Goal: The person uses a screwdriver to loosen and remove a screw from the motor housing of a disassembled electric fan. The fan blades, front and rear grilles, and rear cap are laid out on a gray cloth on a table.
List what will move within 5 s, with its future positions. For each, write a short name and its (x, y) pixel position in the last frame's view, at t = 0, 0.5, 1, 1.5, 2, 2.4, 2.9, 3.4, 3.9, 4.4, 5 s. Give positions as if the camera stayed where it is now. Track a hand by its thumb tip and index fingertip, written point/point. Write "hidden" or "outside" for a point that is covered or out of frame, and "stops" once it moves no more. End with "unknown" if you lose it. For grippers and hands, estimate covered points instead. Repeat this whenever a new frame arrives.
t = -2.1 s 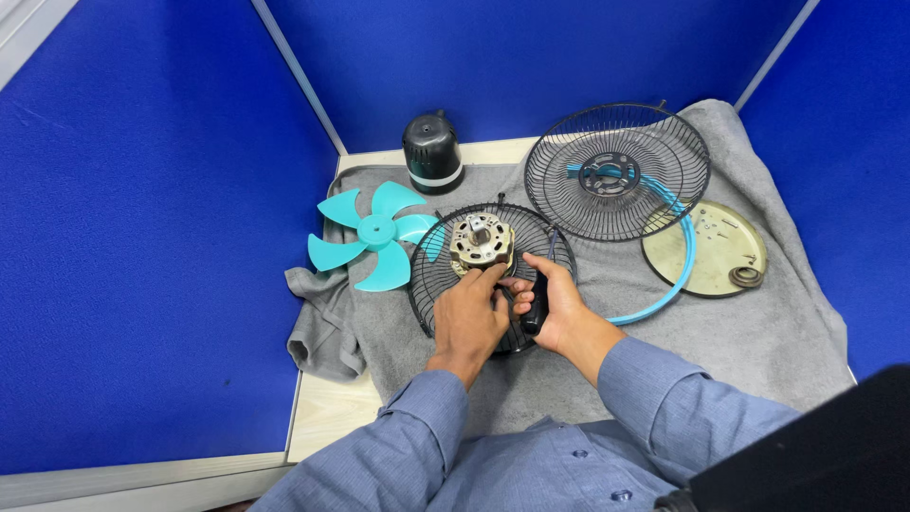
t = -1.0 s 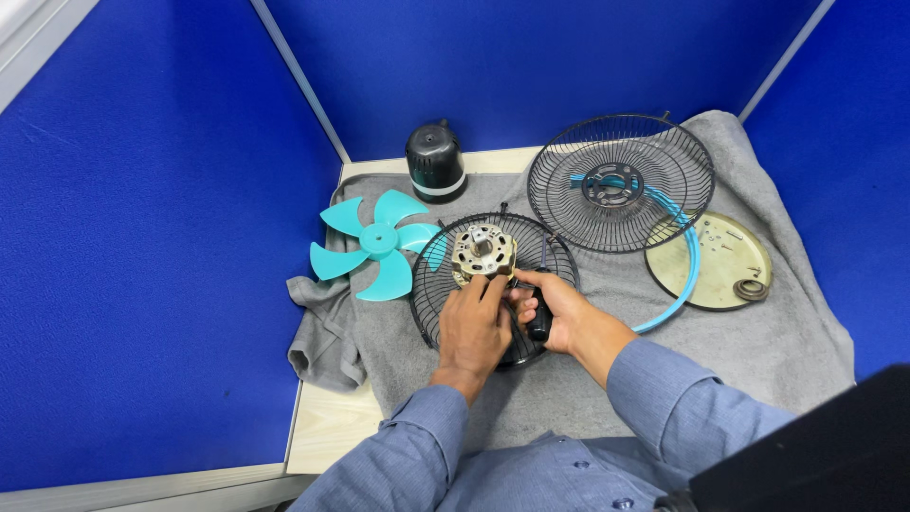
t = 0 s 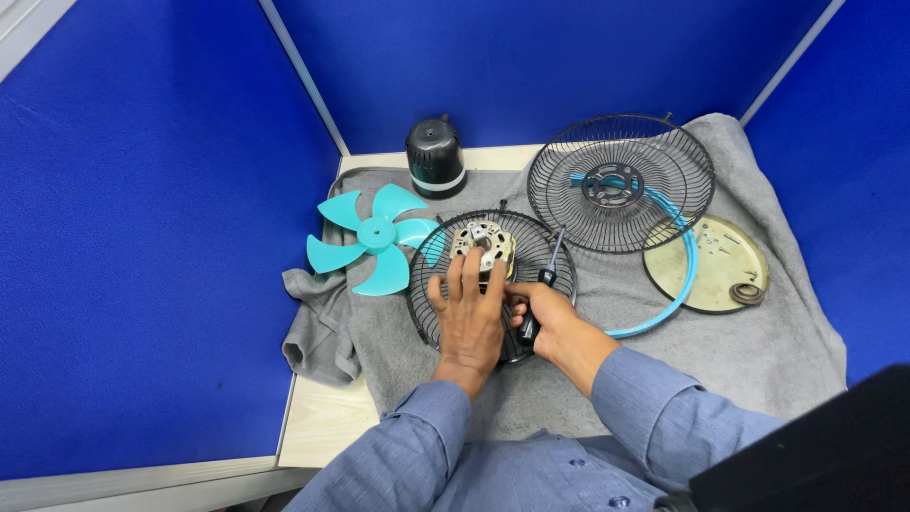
black-handled screwdriver: (542, 289) (545, 279) (545, 282) (547, 283) (536, 292) (544, 301) (553, 301) (557, 296) (563, 284) (557, 281) (563, 286)
left hand: (497, 292)/(502, 258) (492, 291)/(500, 238) (485, 295)/(482, 295) (486, 284)/(488, 292) (490, 285)/(496, 295) (480, 282)/(475, 285) (529, 271)/(484, 201) (514, 274)/(499, 221) (511, 263)/(483, 223) stops
right hand: (507, 284)/(508, 290) (508, 289)/(509, 286) (507, 289)/(511, 289) (519, 276)/(512, 283) (506, 285)/(508, 296) (526, 270)/(505, 287) (538, 279)/(544, 286) (531, 278)/(526, 285) (534, 267)/(538, 276) (531, 267)/(534, 282) (536, 266)/(540, 273)

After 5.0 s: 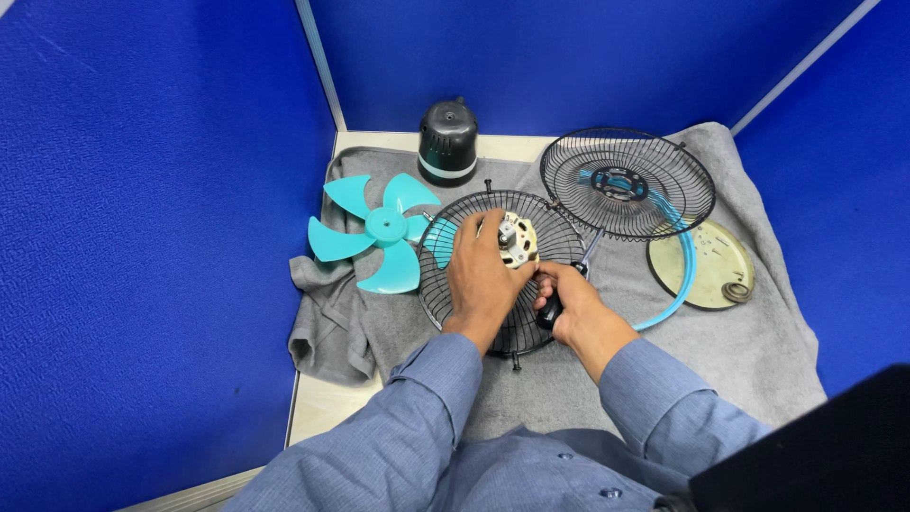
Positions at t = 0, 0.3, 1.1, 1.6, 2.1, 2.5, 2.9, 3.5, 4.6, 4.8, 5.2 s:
left hand: (532, 266)/(502, 212) (532, 268)/(505, 219) (533, 271)/(498, 212) (534, 272)/(497, 210) (536, 275)/(498, 214) (531, 270)/(498, 213) (535, 270)/(505, 202) (538, 277)/(541, 266) (551, 267)/(554, 248) (539, 288)/(556, 252) (541, 280)/(551, 256)

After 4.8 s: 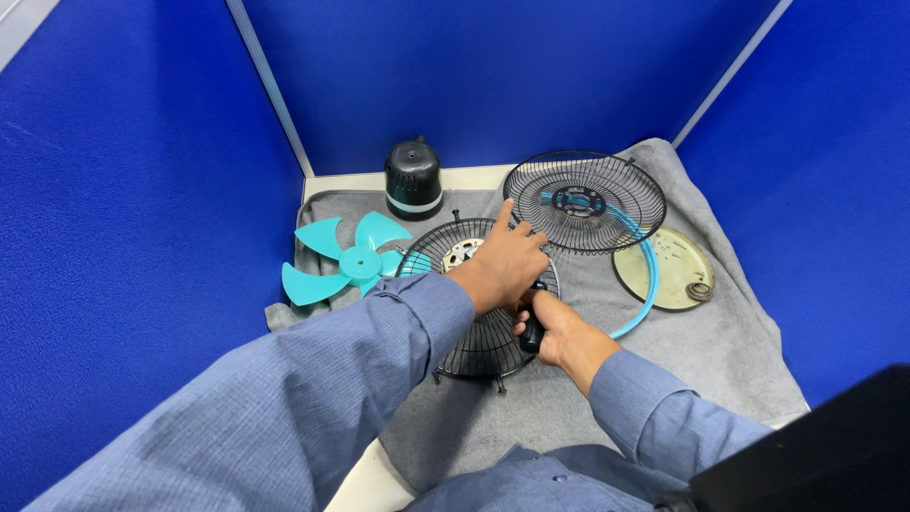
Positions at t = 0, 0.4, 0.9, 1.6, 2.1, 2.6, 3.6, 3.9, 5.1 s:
left hand: (513, 308)/(525, 272) (514, 300)/(521, 276) (515, 301)/(520, 275) (513, 307)/(520, 274) (511, 305)/(501, 244) (493, 297)/(482, 251) (494, 299)/(443, 232) (493, 302)/(446, 238) (493, 305)/(446, 240)
right hand: (519, 293)/(521, 298) (523, 291)/(519, 293) (522, 290)/(519, 294) (517, 295)/(514, 296) (508, 292)/(518, 299) (505, 289)/(503, 295) stops

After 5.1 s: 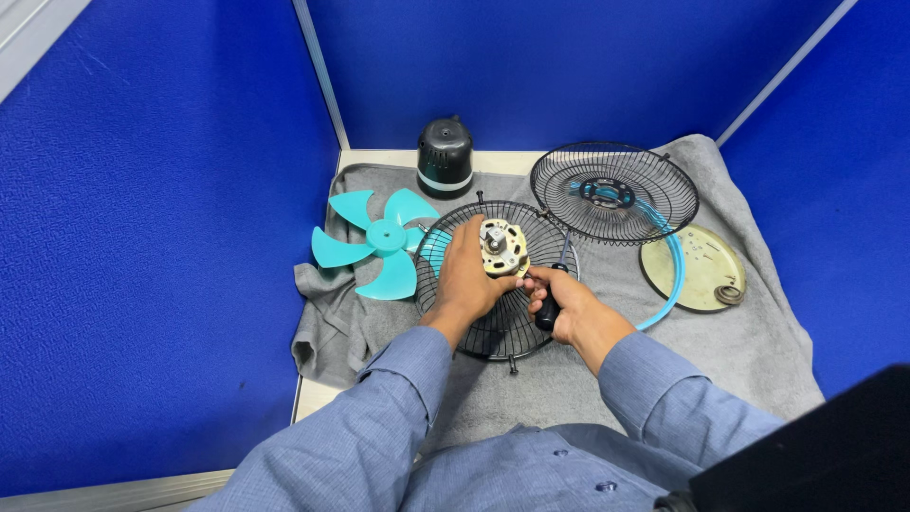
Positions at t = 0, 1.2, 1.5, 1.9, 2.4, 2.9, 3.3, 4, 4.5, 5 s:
black-handled screwdriver: (555, 284) (555, 286) (558, 287) (564, 280) (596, 243) (573, 227) (558, 225) (549, 217) stops
left hand: (521, 286)/(480, 217) (521, 285)/(470, 218) (520, 284)/(470, 218) (519, 285)/(468, 219) (512, 293)/(458, 228) (495, 291)/(463, 264) (474, 288)/(466, 276) (468, 278)/(464, 280) stops
right hand: (532, 268)/(532, 277) (534, 267)/(535, 273) (533, 269)/(535, 275) (560, 293)/(560, 277) (600, 229)/(624, 204) (566, 216)/(590, 183) (551, 218)/(573, 182) (540, 211)/(560, 171) (534, 215)/(551, 169) (534, 210)/(550, 164)

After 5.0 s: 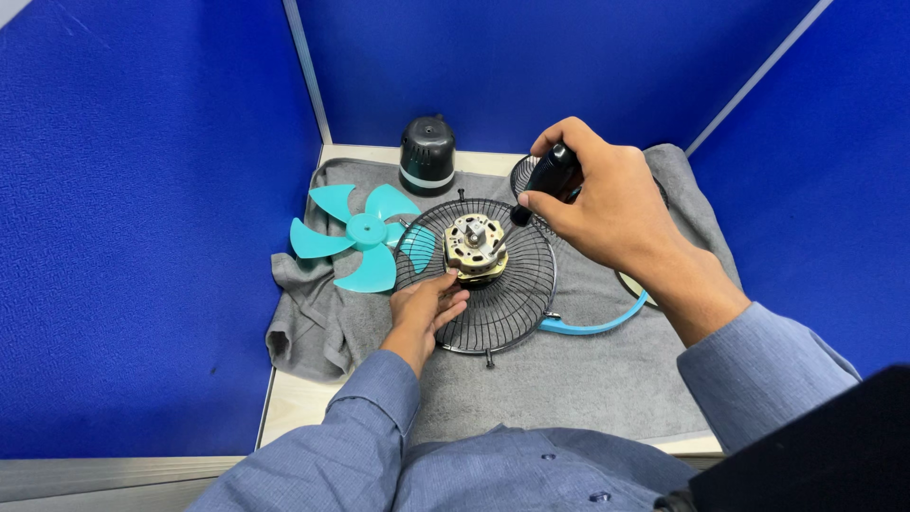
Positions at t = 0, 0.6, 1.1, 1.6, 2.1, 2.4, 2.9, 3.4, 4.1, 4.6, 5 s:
black-handled screwdriver: (532, 201) (528, 201) (525, 198) (520, 196) (516, 196) (510, 197) stops
left hand: (452, 273)/(452, 280) (452, 273)/(451, 282) (455, 279)/(454, 280) (459, 279)/(454, 278) (460, 279)/(454, 281) (457, 278)/(454, 278) (456, 274)/(451, 273) (455, 276)/(451, 274) (494, 258)/(467, 220) (496, 257)/(468, 222) (496, 259)/(470, 227)
right hand: (523, 197)/(540, 153) (520, 197)/(538, 156) (515, 193)/(532, 157) (505, 193)/(523, 153) (502, 193)/(519, 156) (514, 198)/(495, 171) (484, 188)/(498, 170) (492, 215)/(466, 178) (513, 199)/(495, 187) (491, 200)/(497, 175) (487, 189)/(517, 167)

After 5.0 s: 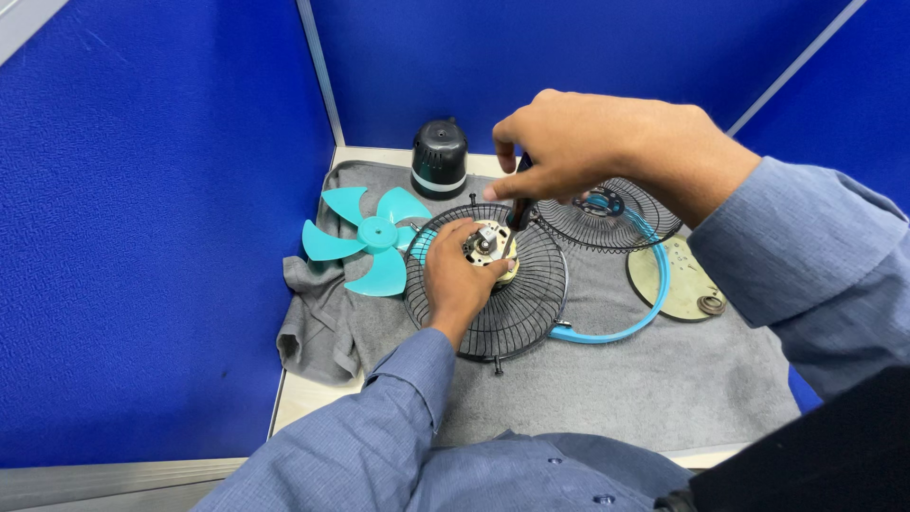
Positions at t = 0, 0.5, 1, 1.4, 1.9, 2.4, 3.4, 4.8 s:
right hand: (504, 196)/(535, 174) (519, 216)/(508, 195) (515, 218)/(499, 201) (506, 193)/(512, 169) (500, 179)/(514, 162) (499, 177)/(517, 164) (499, 212)/(506, 169) (507, 197)/(531, 167)

